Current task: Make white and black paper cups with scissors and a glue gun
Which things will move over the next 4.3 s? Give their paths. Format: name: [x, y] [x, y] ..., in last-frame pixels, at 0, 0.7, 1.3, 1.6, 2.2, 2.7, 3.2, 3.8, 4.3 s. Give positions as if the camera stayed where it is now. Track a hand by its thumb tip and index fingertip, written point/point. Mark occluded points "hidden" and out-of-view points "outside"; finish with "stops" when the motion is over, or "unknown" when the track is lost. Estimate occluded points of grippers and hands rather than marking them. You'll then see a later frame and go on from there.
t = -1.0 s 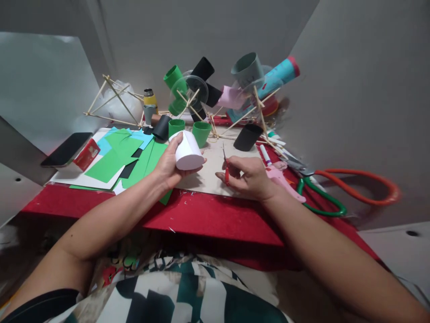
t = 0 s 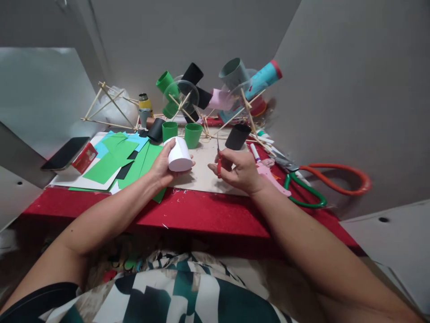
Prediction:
white paper cup: [179, 155] [180, 159] [180, 160] [175, 154] [179, 155] [177, 152] [175, 151] [186, 159] [190, 161]
small red-handled scissors: [219, 161] [205, 165] [208, 159] [208, 158] [204, 165] [216, 159] [202, 152] [212, 153] [208, 157]
left hand: [175, 139]/[181, 144] [177, 146]/[186, 151] [176, 145]/[184, 151] [169, 141]/[181, 146] [174, 140]/[189, 147] [174, 140]/[181, 143] [187, 147]/[183, 145] [197, 170]/[181, 139] [198, 178]/[189, 144]
right hand: [208, 166]/[219, 168] [200, 169]/[208, 171] [204, 166]/[212, 169] [203, 165]/[213, 168] [201, 172]/[210, 174] [204, 165]/[216, 171] [190, 155]/[204, 164] [199, 162]/[197, 152] [197, 163]/[205, 162]

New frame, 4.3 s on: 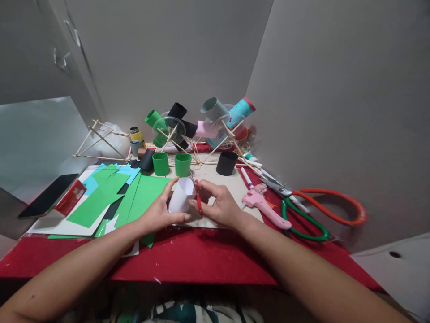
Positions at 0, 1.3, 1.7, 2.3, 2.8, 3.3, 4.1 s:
white paper cup: [181, 196] [166, 183] [169, 185] [171, 186] [170, 186] [169, 186] [171, 190]
small red-handled scissors: [198, 195] [190, 201] [188, 202] stops
left hand: [191, 217]/[179, 177] [160, 181]/[176, 185] [162, 182]/[177, 187] [165, 182]/[179, 186] [164, 182]/[179, 186] [163, 183]/[175, 185] [167, 186]/[177, 192]
right hand: [187, 203]/[195, 200] [188, 211]/[194, 204] [189, 211]/[193, 204] [191, 210]/[194, 204] [190, 209]/[195, 206] [191, 207]/[197, 208] [193, 210]/[197, 209]

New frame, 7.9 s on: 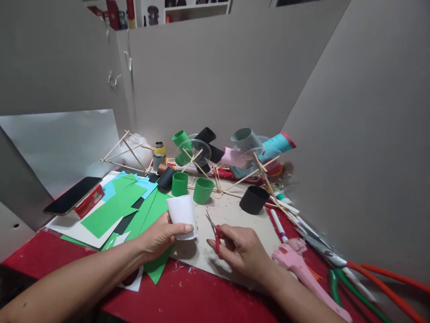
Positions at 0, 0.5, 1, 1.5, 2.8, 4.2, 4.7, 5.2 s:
white paper cup: [182, 217] [181, 215] [179, 210] [180, 201] [190, 220] [192, 223] stops
small red-handled scissors: [215, 231] [211, 227] [210, 229] [214, 231] [207, 241] [206, 249] stops
left hand: [195, 229]/[194, 219] [194, 230]/[188, 217] [193, 227]/[184, 206] [184, 198]/[186, 202] [194, 215]/[193, 216] [197, 222]/[196, 225] [198, 224]/[198, 228] [196, 223]/[197, 229]
right hand: [212, 239]/[225, 249] [209, 237]/[220, 244] [210, 240]/[218, 246] [208, 240]/[221, 249] [214, 252]/[219, 247] [215, 258]/[221, 257] stops

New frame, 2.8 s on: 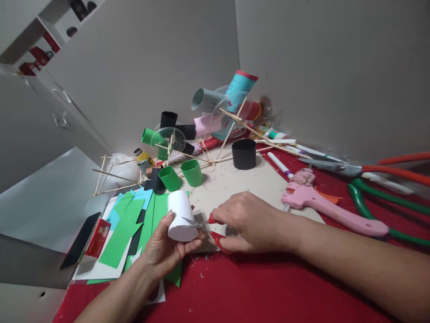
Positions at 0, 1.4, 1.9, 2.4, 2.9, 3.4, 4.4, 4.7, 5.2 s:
small red-handled scissors: [208, 228] [211, 236] stops
left hand: [176, 213]/[188, 209] [187, 216]/[194, 216] [189, 217]/[198, 218] [188, 216]/[197, 220] [189, 216]/[197, 220] [190, 217]/[201, 223] stops
right hand: [217, 236]/[221, 228] [221, 241]/[228, 237] stops

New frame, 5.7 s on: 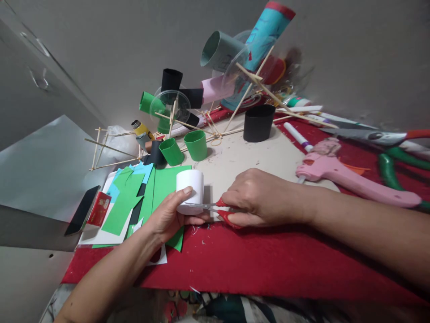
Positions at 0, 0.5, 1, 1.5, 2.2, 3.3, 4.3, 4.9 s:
white paper cup: [190, 192] [187, 189] [174, 188] [176, 189] [186, 192] [189, 195] [185, 189] [186, 191]
left hand: [193, 187]/[202, 198] [193, 188]/[196, 191] [185, 187]/[182, 182] [180, 185]/[187, 188] [191, 189]/[198, 192] [196, 191]/[201, 197] [185, 187]/[194, 186] [189, 188]/[196, 193]
right hand: [225, 213]/[234, 212] [225, 210]/[232, 207] [227, 207]/[229, 197] [226, 210]/[230, 202] [222, 213]/[230, 203] [221, 218]/[231, 210] [223, 208]/[234, 205] [222, 210]/[234, 206]

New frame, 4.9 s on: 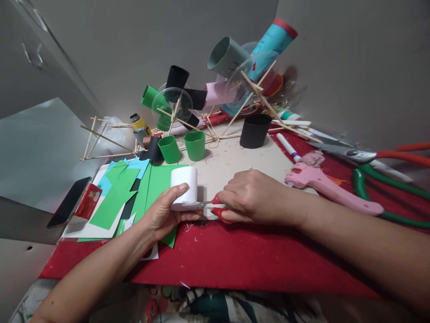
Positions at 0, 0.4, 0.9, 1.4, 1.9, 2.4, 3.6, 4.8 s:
white paper cup: [184, 188] [182, 186] [182, 186] [183, 186] [179, 183] [186, 187] [193, 190] [172, 176]
small red-handled scissors: [210, 206] [209, 203] [210, 205] [210, 204] [214, 180] [220, 169] [224, 168] [220, 171]
left hand: [188, 184]/[193, 190] [188, 184]/[192, 190] [189, 184]/[192, 190] [190, 185]/[191, 190] [182, 180]/[186, 181] [200, 201]/[189, 178] [209, 199]/[200, 188] [172, 172]/[184, 173]
right hand: [216, 208]/[228, 205] [217, 203]/[229, 204] [220, 211]/[226, 206] [217, 207]/[229, 206] [218, 190]/[223, 190] [213, 176]/[228, 185] [210, 170]/[226, 183] [209, 176]/[229, 186]

